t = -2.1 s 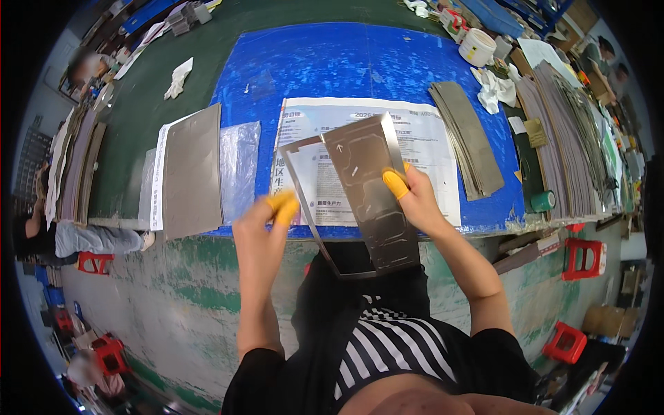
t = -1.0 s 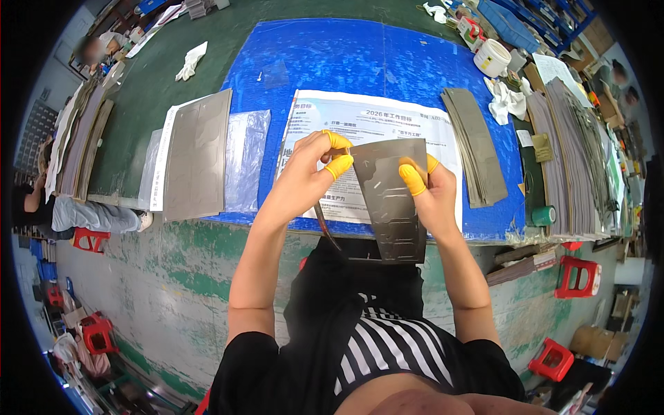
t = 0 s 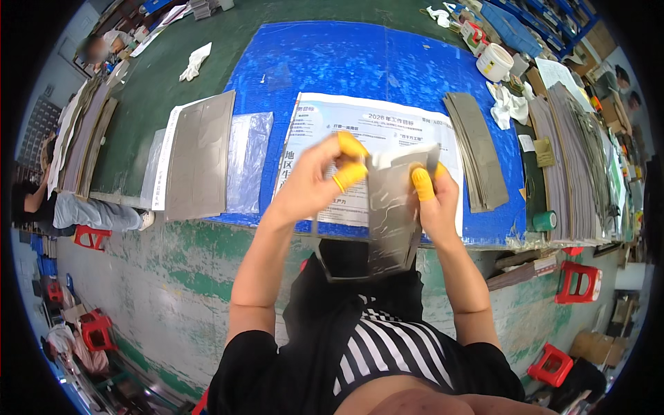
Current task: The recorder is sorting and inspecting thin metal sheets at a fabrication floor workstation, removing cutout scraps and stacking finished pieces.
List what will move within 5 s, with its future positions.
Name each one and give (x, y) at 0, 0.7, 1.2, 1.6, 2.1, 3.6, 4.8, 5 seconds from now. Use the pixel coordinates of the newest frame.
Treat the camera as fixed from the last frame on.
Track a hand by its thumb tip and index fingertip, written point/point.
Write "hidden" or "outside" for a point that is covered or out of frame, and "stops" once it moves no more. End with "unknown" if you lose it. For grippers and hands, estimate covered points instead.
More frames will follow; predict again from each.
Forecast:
thin metal scrap frame: (371, 216) (369, 212) (365, 183) (382, 177) (384, 177) (369, 185) (352, 190) (370, 184)
narrow etched metal panel: (394, 215) (390, 214) (388, 186) (408, 182) (410, 179) (392, 190) (387, 190) (382, 186)
left hand: (363, 175)/(365, 163) (357, 160)/(356, 153) (344, 137)/(344, 126) (363, 146)/(354, 116) (375, 203)/(379, 199) (378, 204)/(375, 196) (379, 209)/(366, 181) (369, 199)/(360, 180)
right hand: (409, 174)/(406, 178) (406, 185)/(407, 188) (410, 198)/(404, 180) (433, 189)/(424, 176) (434, 181)/(425, 170) (416, 192)/(407, 186) (408, 187)/(405, 192) (406, 193)/(403, 203)

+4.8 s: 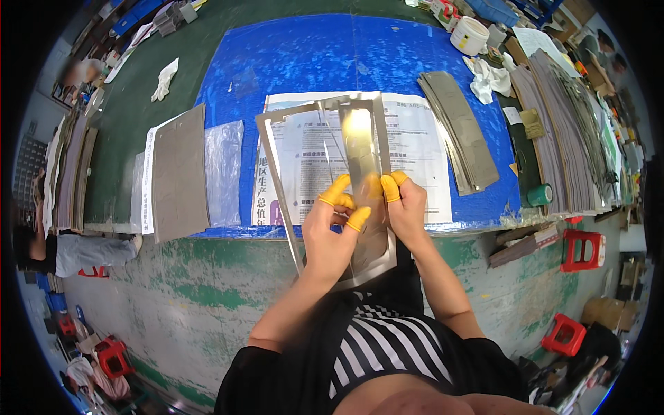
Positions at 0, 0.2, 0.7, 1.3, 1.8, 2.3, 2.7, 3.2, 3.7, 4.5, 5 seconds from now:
thin metal scrap frame: (330, 189) (346, 182) (333, 168) (310, 120) (373, 59) (392, 49) (336, 71) (481, 32) hidden hidden hidden
narrow etched metal panel: (365, 185) (360, 182) (361, 176) (344, 140) (346, 112) (215, 196) (192, 191) (205, 151) (278, 147) (379, 158) (463, 116)
left hand: (358, 206)/(342, 180) (348, 197)/(336, 179) (338, 190)/(335, 179) (327, 180)/(320, 167) (319, 175)/(307, 161) (244, 197)/(238, 170) (205, 189)/(201, 171) (189, 178)/(201, 156) (236, 165)/(243, 147) (351, 171)/(347, 166) (386, 199)/(387, 177)
right hand: (387, 179)/(386, 184) (385, 186)/(385, 196) (387, 179)/(387, 184) (397, 136)/(393, 139) (435, 69)/(425, 76) (447, 54)/(436, 58) (412, 62)/(400, 69) (541, 37)/(530, 37) unknown

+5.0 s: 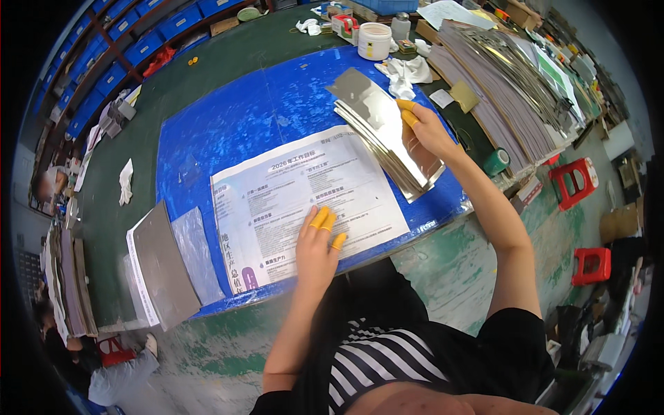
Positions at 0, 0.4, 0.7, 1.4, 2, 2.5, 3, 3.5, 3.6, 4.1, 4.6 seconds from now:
wide etched metal sheet: (165, 266) (165, 266) (165, 266) (165, 266) (165, 266) (165, 266) (166, 273) (137, 285) (137, 270) (267, 204) (270, 204)
left hand: (339, 234)/(332, 215) (346, 234)/(340, 217) (340, 236)/(334, 221) (205, 300)/(176, 290) (194, 307)/(183, 307) (193, 311)/(178, 316) (201, 305)/(176, 288) (134, 311)/(135, 306) (129, 320)/(128, 312) (198, 274)/(208, 251) (212, 274)/(211, 257)
right hand: (404, 119)/(394, 109) (406, 123)/(401, 110) (389, 134)/(380, 121) (332, 172)/(313, 157) (317, 179)/(305, 167) (318, 178)/(308, 168) (319, 178)/(308, 169) (319, 178)/(307, 168) (320, 176)/(308, 164) (335, 155)/(322, 149) (334, 156)/(322, 149)

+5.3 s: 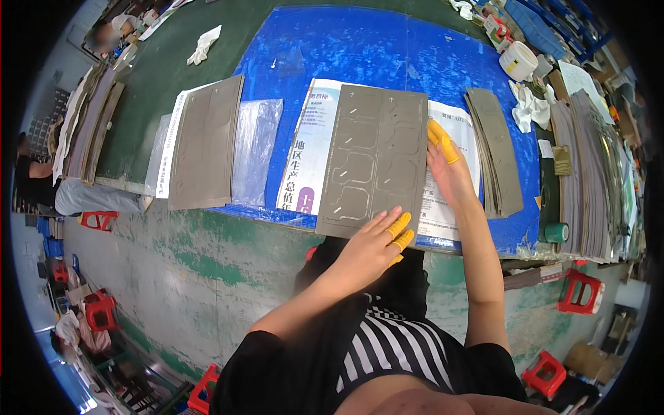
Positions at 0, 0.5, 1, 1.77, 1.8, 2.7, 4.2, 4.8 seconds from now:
wide etched metal sheet: (205, 143) (205, 143) (205, 143) (169, 147) (169, 134) (266, 160) (370, 159) (368, 163)
left hand: (396, 252)/(408, 233) (248, 210)/(250, 196) (210, 202)/(205, 189) (150, 189)/(154, 184) (144, 194)/(147, 186) (209, 213)/(215, 196) (376, 233)/(391, 222) (375, 242)/(389, 225)
right hand: (447, 137)/(428, 123) (447, 136)/(437, 125) (453, 137)/(441, 126) (447, 139)/(437, 127) (447, 139)/(437, 127) (438, 142)/(432, 128) (422, 143)/(433, 120) (430, 141)/(434, 120)

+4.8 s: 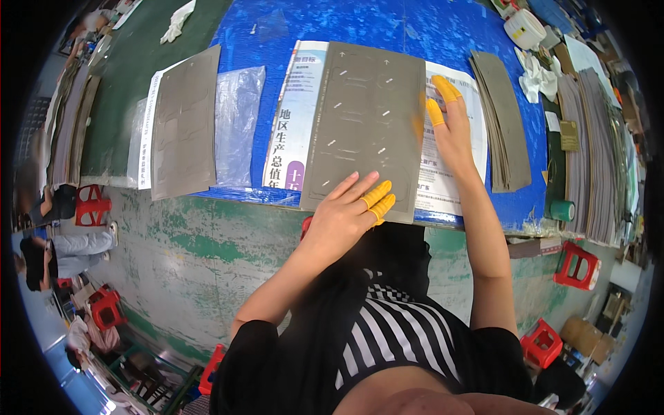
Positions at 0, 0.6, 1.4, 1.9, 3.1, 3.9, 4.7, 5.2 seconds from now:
wide etched metal sheet: (185, 123) (185, 123) (185, 123) (185, 123) (244, 138) (242, 131) (352, 119) (371, 132)
left hand: (376, 218)/(391, 200) (231, 178)/(214, 153) (219, 179)/(197, 151) (216, 174)/(198, 150) (179, 195)/(179, 176) (193, 196)/(184, 182) (359, 190)/(359, 167) (388, 218)/(401, 203)

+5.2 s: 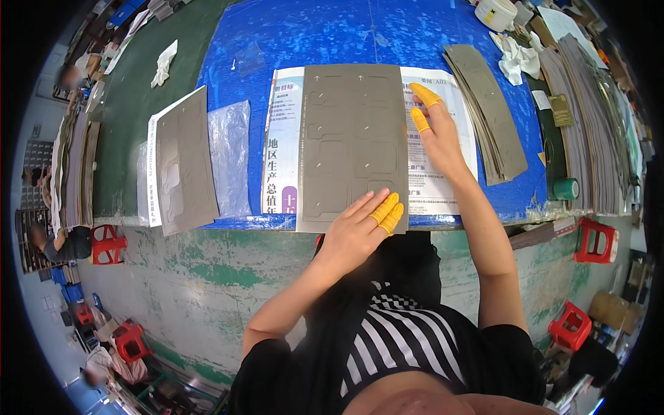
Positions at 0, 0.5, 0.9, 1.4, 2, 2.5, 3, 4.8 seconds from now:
small yellow triangular scraper: (542, 158) (542, 158) (542, 158) (537, 154) (552, 148) (408, 114) (386, 126) (384, 127)
right hand: (418, 115)/(416, 90) (416, 115)/(413, 90) (424, 115)/(426, 92) (541, 165)/(544, 156) (554, 152)/(555, 139) (421, 116)/(414, 108) (398, 127)/(391, 121) (397, 126)/(391, 122)

